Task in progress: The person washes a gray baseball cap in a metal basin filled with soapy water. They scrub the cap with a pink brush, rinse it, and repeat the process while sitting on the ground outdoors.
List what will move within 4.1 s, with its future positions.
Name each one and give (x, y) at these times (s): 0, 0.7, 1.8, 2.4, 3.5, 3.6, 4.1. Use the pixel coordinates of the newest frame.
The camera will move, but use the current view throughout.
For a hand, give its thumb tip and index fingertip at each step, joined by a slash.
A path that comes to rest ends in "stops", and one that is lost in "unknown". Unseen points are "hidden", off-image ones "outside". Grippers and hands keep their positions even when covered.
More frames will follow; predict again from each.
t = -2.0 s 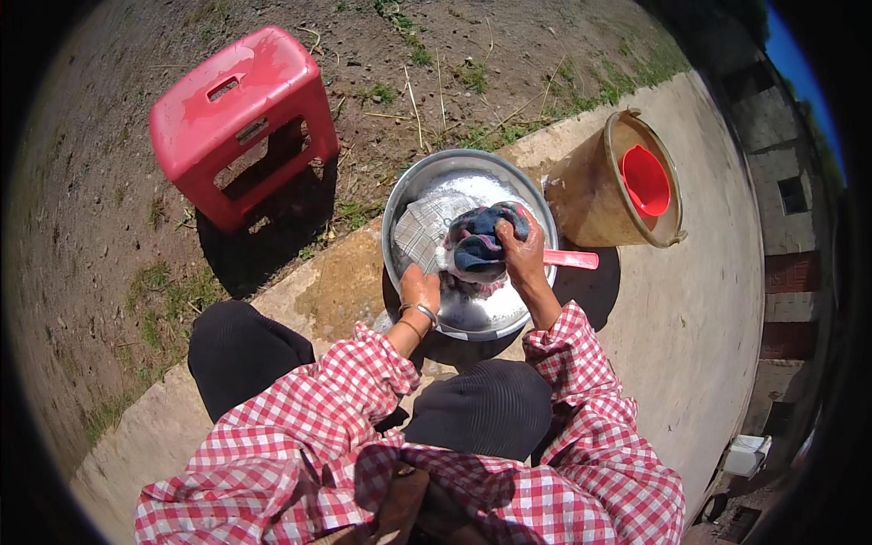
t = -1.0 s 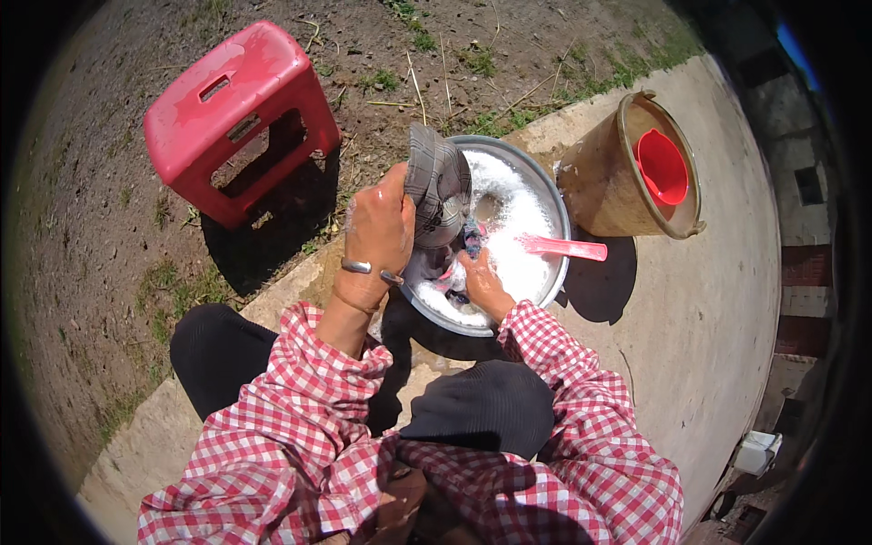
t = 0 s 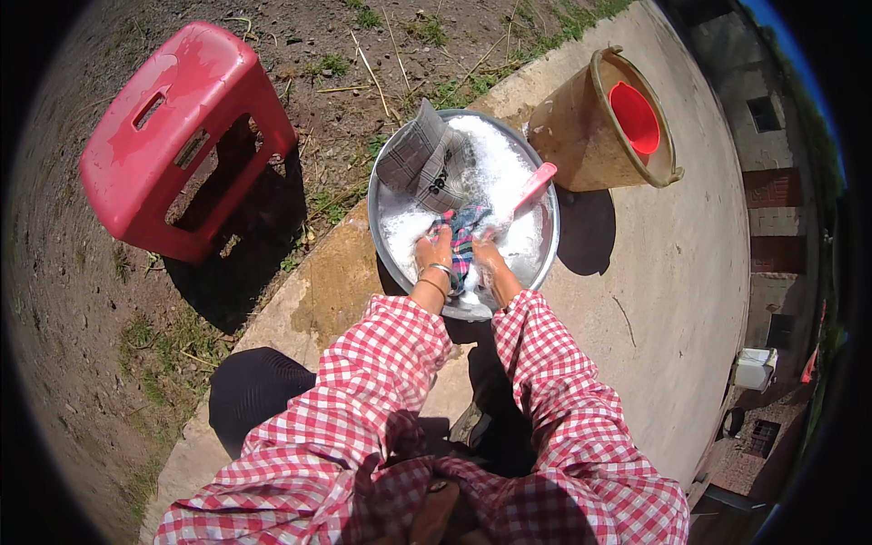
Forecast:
gray plaid baseball cap: (425, 161) (425, 161) (425, 161) (425, 161) (469, 181) (449, 174) (424, 225)
blue and pink patterned cloth: (462, 243) (440, 224) (466, 252) (468, 235) (574, 291) stops
left hand: (447, 228)/(431, 235) (418, 224)/(416, 196) (460, 285)/(440, 245) (429, 272)/(423, 260) (440, 173)/(436, 170) (411, 165)/(414, 163) (392, 238)/(392, 238)
right hand: (462, 240)/(474, 249) (465, 223)/(482, 207) (466, 239)/(472, 248) (492, 188)/(482, 192) (489, 242)/(495, 239) (483, 240)/(484, 232) (525, 195)/(523, 191)

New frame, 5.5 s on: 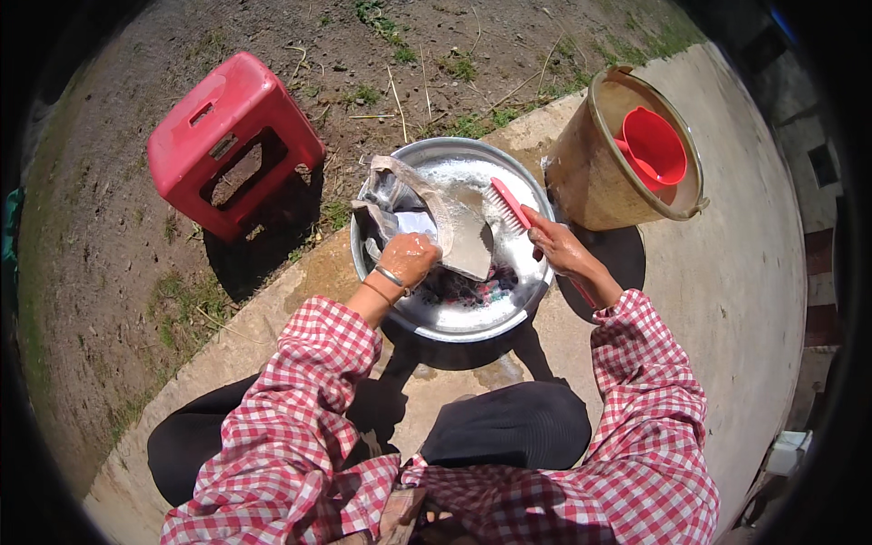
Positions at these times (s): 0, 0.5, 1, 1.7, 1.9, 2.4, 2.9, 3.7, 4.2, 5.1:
gray plaid baseball cap: (425, 218) (431, 235) (425, 229) (430, 232) (424, 231) (426, 235) (419, 255) (387, 236) (407, 258) (406, 246)
pink scrub brush: (525, 222) (501, 223) (454, 280) (470, 226) (416, 250) (482, 238) (417, 240) (476, 201) (423, 245) (449, 228)
left hand: (428, 256)/(428, 257) (418, 272)/(419, 270) (439, 276)/(422, 282) (398, 255)/(392, 249) (396, 252)/(392, 252) (432, 284)/(427, 244) (440, 306)/(440, 284) (331, 212)/(370, 217) (367, 238)/(393, 228) (366, 228)/(404, 213)
right hand: (523, 236)/(517, 209) (502, 233)/(505, 215) (464, 287)/(455, 258) (471, 241)/(470, 220) (430, 258)/(424, 234) (474, 240)/(473, 213) (443, 253)/(432, 225) (481, 219)/(480, 199) (448, 264)/(441, 233) (482, 254)/(479, 242)

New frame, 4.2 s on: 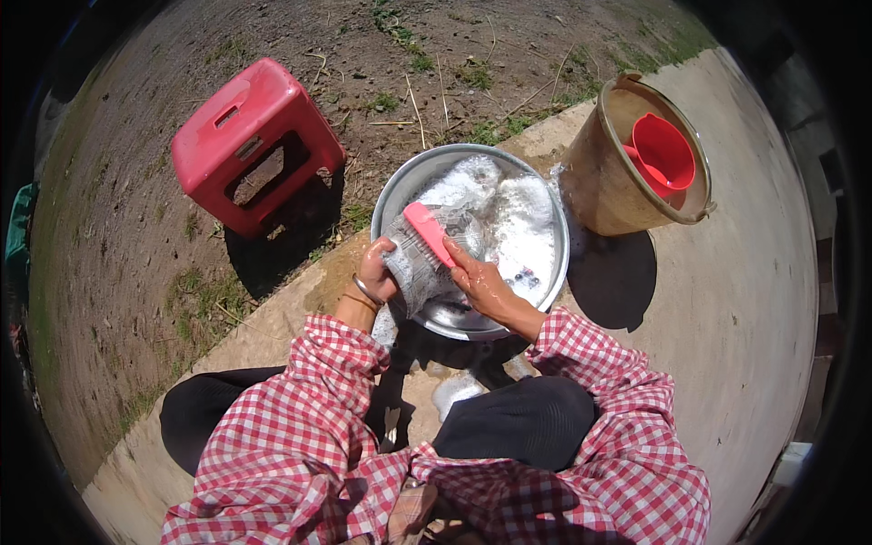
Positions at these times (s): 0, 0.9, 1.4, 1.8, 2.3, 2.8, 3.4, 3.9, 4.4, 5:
gray plaid baseball cap: (425, 256) (416, 247) (417, 256) (414, 259) (413, 240) (405, 223) (427, 210) (415, 217) (400, 248) (404, 257)
pink scrub brush: (440, 245) (464, 231) (476, 224) (490, 238) (497, 201) (471, 219) (487, 190) (443, 240) (423, 234) (433, 233)
left hand: (386, 239)/(411, 230) (386, 228)/(423, 215) (395, 238)/(431, 226) (403, 240)/(438, 230) (389, 223)/(424, 214) (397, 217)/(433, 207) (415, 210)/(437, 204) (395, 223)/(411, 221) (370, 246)/(390, 241) (382, 244)/(389, 239)
right hand: (464, 265)/(458, 235) (497, 257)/(494, 246) (486, 247)/(485, 224) (492, 269)/(491, 239) (498, 231)/(495, 207) (477, 253)/(476, 217) (489, 213)/(491, 187) (460, 266)/(460, 233) (451, 260)/(443, 233) (449, 264)/(443, 232)

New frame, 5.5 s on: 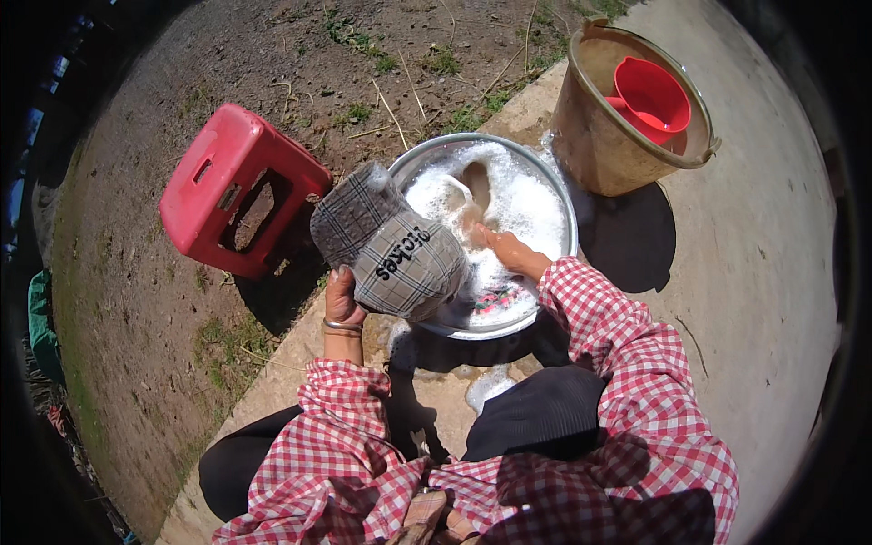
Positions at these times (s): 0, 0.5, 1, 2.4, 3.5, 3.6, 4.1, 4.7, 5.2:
gray plaid baseball cap: (390, 245) (408, 238) (436, 262) (430, 252) (453, 280) (453, 290) (444, 287) (435, 253) (448, 254)
pink scrub brush: (454, 222) (476, 208) (474, 220) (511, 202) (463, 212) (456, 227) (445, 206) (487, 209) (440, 234)
left hand: (343, 267)/(353, 246) (362, 267)/(370, 232) (397, 277)/(398, 257) (402, 289)/(387, 272) (418, 209)/(426, 222) (416, 210)/(427, 219) (409, 212)/(420, 214) (395, 217)/(404, 224) (410, 218)/(420, 209)
right hand: (489, 243)/(479, 220) (493, 230)/(487, 201) (486, 257)/(484, 222) (506, 212)/(511, 204) (474, 230)/(469, 203) (474, 244)/(466, 216) (465, 228)/(460, 205) (495, 231)/(487, 198) (450, 245)/(439, 216)

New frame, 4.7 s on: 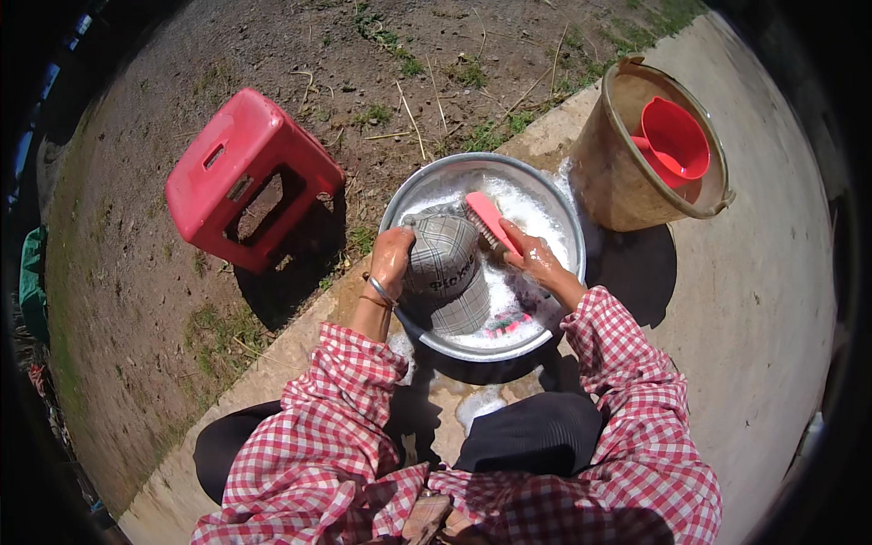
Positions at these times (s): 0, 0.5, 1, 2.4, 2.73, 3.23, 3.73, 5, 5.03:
gray plaid baseball cap: (446, 270) (458, 273) (450, 266) (468, 271) (464, 277) (460, 272) (468, 274) (468, 266) (470, 265)
pink scrub brush: (499, 230) (452, 250) (499, 252) (492, 243) stops
left hand: (409, 229)/(417, 238) (425, 232)/(436, 225) (411, 252)/(419, 243) (438, 246)/(424, 242) (429, 233)/(440, 234) (435, 250)/(433, 234) (438, 211)/(443, 232) (422, 212)/(431, 209) (423, 217)/(432, 213)
right hand: (506, 255)/(502, 221) (465, 267)/(456, 236) (496, 249)/(492, 234) (458, 218)/(472, 215) (431, 235)/(439, 233) (442, 237)/(433, 233) (445, 205)/(464, 218) (462, 219)/(469, 217) (465, 217)/(473, 214)

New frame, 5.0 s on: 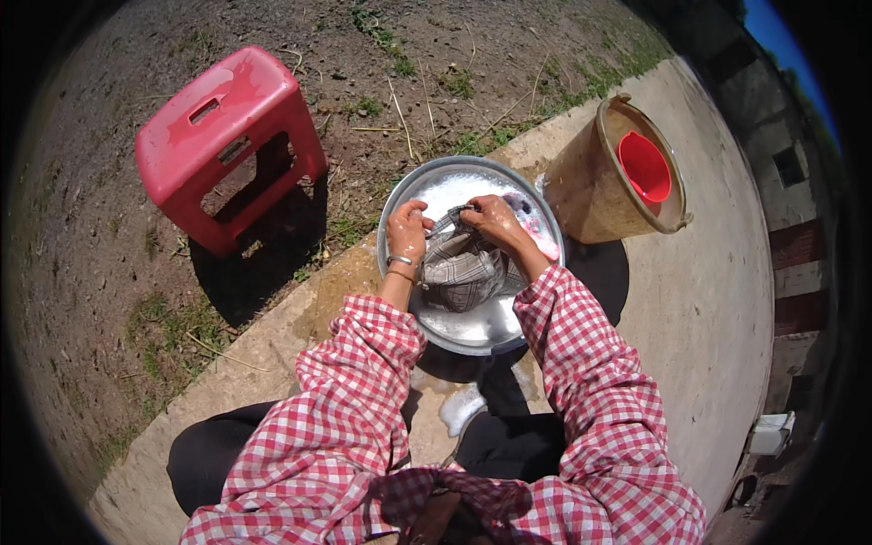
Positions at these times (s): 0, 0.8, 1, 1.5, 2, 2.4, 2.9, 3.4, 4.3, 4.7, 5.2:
gray plaid baseball cap: (461, 263) (461, 270) (466, 275) (484, 288) (458, 262) (498, 263) (465, 226) (480, 245) (485, 251) (490, 247) (476, 269)
left hand: (417, 212)/(425, 210) (438, 205)/(437, 229) (444, 211)/(437, 232) (420, 213)/(433, 216) (418, 212)/(425, 224) (430, 269)/(422, 260) (436, 210)/(440, 217) (449, 235)/(436, 235) (468, 231)/(462, 232) (467, 219)/(467, 215) (448, 204)/(451, 208)
right hand: (462, 215)/(466, 214) (465, 225)/(458, 221) (466, 214)/(459, 212) (413, 217)/(419, 223) (453, 173)/(462, 185) (440, 238)/(448, 220) (483, 180)/(481, 178) (503, 221)/(493, 208) (513, 240)/(513, 236) (493, 188)/(489, 182) (448, 204)/(457, 216)

